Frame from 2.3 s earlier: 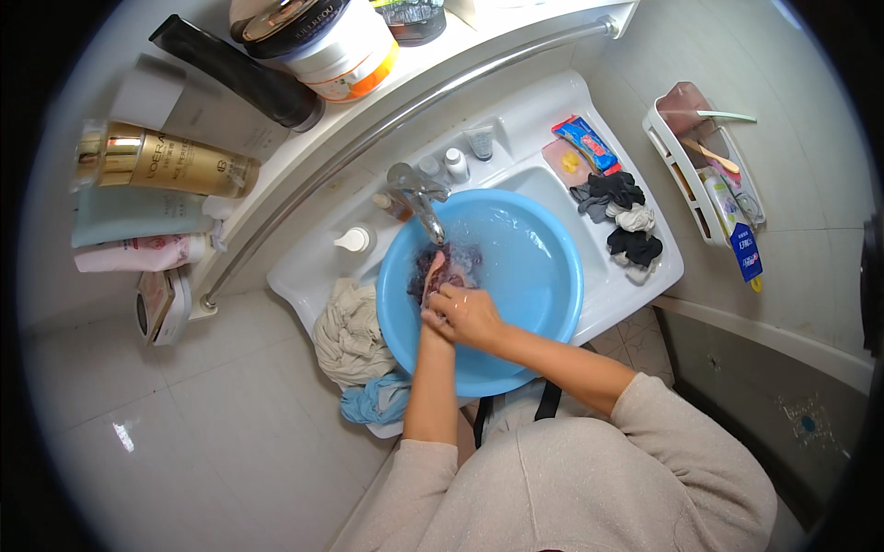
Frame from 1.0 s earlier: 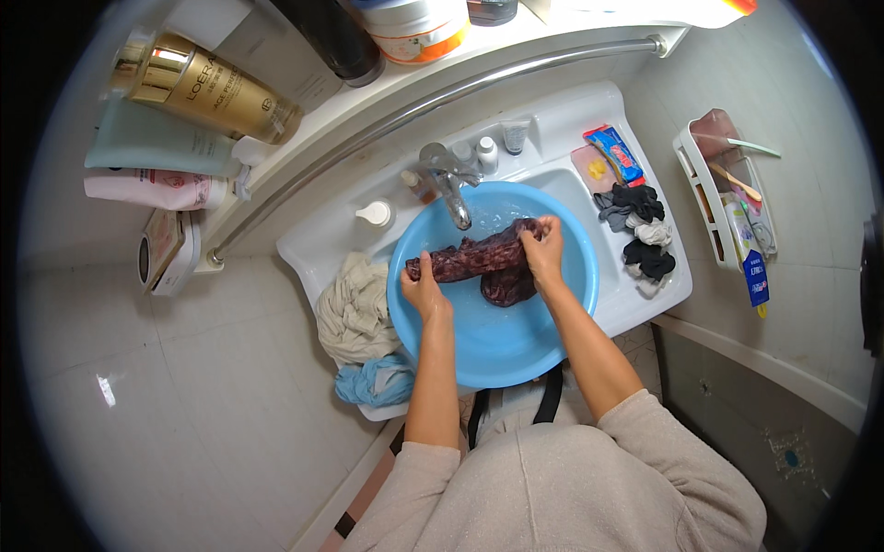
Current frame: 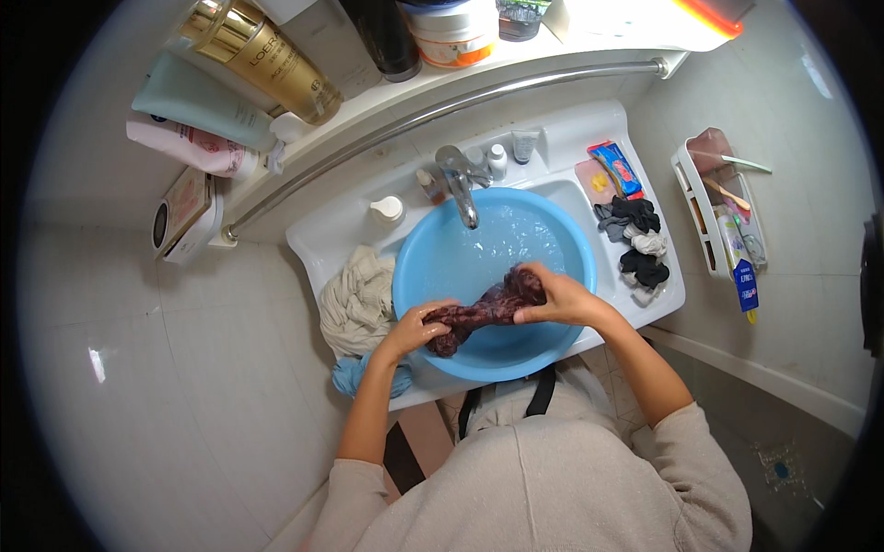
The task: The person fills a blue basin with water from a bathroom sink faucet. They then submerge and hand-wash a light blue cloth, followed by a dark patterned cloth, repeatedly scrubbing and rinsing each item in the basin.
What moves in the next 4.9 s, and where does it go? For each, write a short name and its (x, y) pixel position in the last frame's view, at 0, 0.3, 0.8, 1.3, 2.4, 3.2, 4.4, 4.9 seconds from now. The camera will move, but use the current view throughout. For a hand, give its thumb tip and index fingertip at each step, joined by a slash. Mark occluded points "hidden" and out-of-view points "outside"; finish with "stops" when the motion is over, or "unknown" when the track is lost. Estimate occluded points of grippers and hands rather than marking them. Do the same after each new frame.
dark maroon patterned cloth: (485, 310) (477, 304) (484, 291) (491, 300) (487, 302) (466, 274) (480, 293) (484, 289)
left hand: (450, 330)/(451, 314) (452, 293)/(464, 290) (437, 264)/(434, 265) (471, 269)/(459, 242) (457, 256)/(473, 257) (445, 241)/(463, 249) (440, 250)/(454, 248) (444, 251)/(460, 250)
right hand: (523, 310)/(525, 280) (516, 298)/(508, 289) (507, 256)/(515, 244) (497, 273)/(492, 242) (470, 247)/(478, 247) (449, 298)/(453, 284) (466, 260)/(465, 245) (455, 263)/(464, 268)

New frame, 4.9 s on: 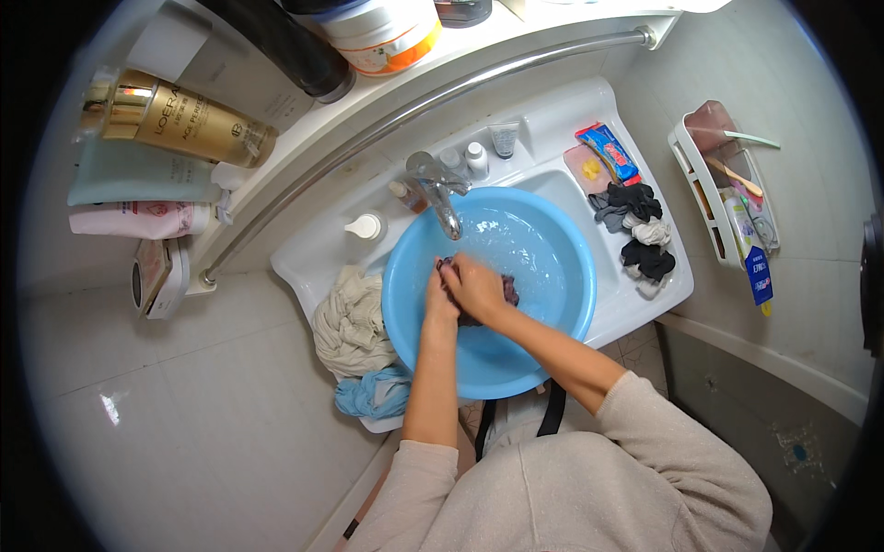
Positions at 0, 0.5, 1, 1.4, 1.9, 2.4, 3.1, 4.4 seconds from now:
dark maroon patterned cloth: (481, 295) (473, 284) (482, 310) (485, 300) (480, 296) (463, 278) (485, 281) (481, 283)
left hand: (436, 258)/(453, 255) (448, 264)/(423, 255) (435, 253)/(453, 256) (446, 259)/(461, 260) (464, 278)/(441, 254) (432, 256)/(451, 255) (449, 289)/(437, 265) (448, 270)/(441, 271)
right hand: (446, 273)/(457, 277) (475, 247)/(481, 232) (450, 287)/(454, 279) (449, 272)/(457, 278) (486, 267)/(485, 243) (435, 305)/(449, 303) (501, 242)/(498, 220) (500, 245)/(520, 248)

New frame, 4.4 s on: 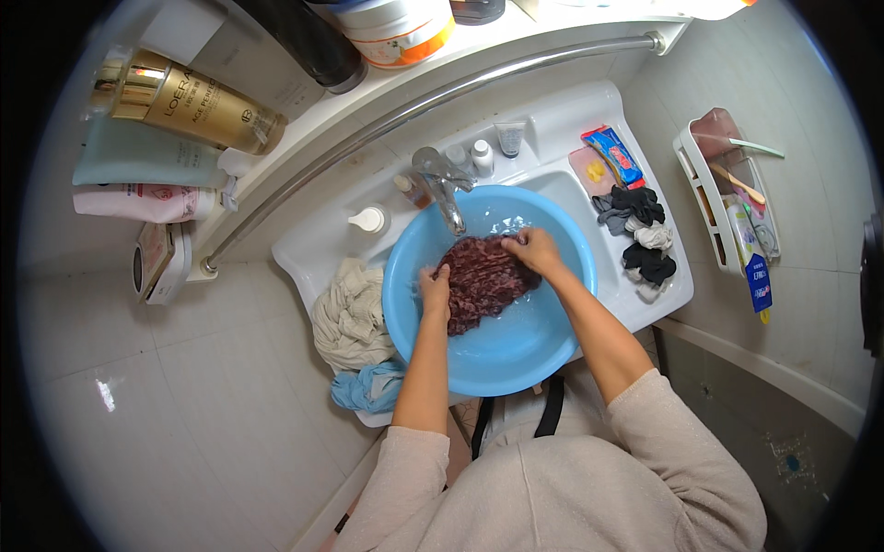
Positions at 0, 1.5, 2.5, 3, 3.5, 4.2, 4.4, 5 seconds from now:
dark maroon patterned cloth: (483, 279) (497, 292) (469, 270) (476, 294) (482, 285) (474, 307) (476, 285) (491, 266)
left hand: (451, 265)/(443, 265) (457, 242)/(479, 244) (443, 235)/(465, 239) (448, 245)/(462, 248) (461, 251)/(459, 247) (455, 252)/(470, 255) (455, 252)/(456, 253) (481, 280)/(458, 257)
right hand: (505, 242)/(524, 246) (449, 281)/(459, 284) (444, 296)/(452, 283) (472, 240)/(476, 254) (481, 256)/(501, 235) (454, 259)/(462, 267) (488, 236)/(499, 233) (502, 248)/(507, 241)

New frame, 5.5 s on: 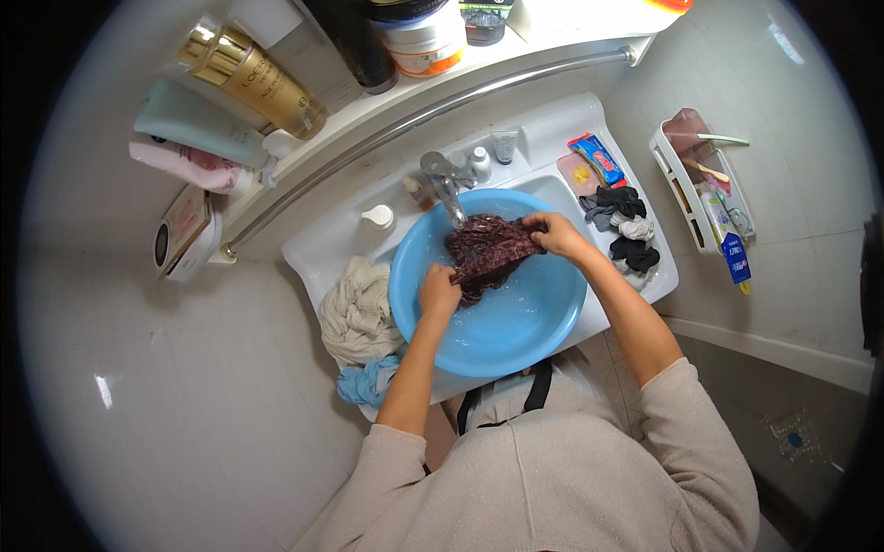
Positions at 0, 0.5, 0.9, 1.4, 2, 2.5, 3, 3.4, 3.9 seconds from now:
dark maroon patterned cloth: (489, 253) (475, 261) (475, 265) (474, 256) (487, 282) (477, 275) (483, 266) (464, 212) (470, 253)
left hand: (459, 281)/(456, 271) (437, 278)/(430, 269) (397, 273)/(393, 255) (397, 276)/(398, 249) (432, 332)/(446, 319) (428, 299)/(420, 285) (475, 302)/(446, 245) (478, 262)/(463, 240) (445, 284)/(436, 244)
right hand: (525, 242)/(520, 226) (515, 249)/(515, 240) (554, 243)/(535, 231) (554, 213)/(553, 204) (553, 293)/(548, 272) (538, 249)/(532, 239) (478, 242)/(470, 235) (459, 205)/(446, 179) (504, 254)/(493, 222)

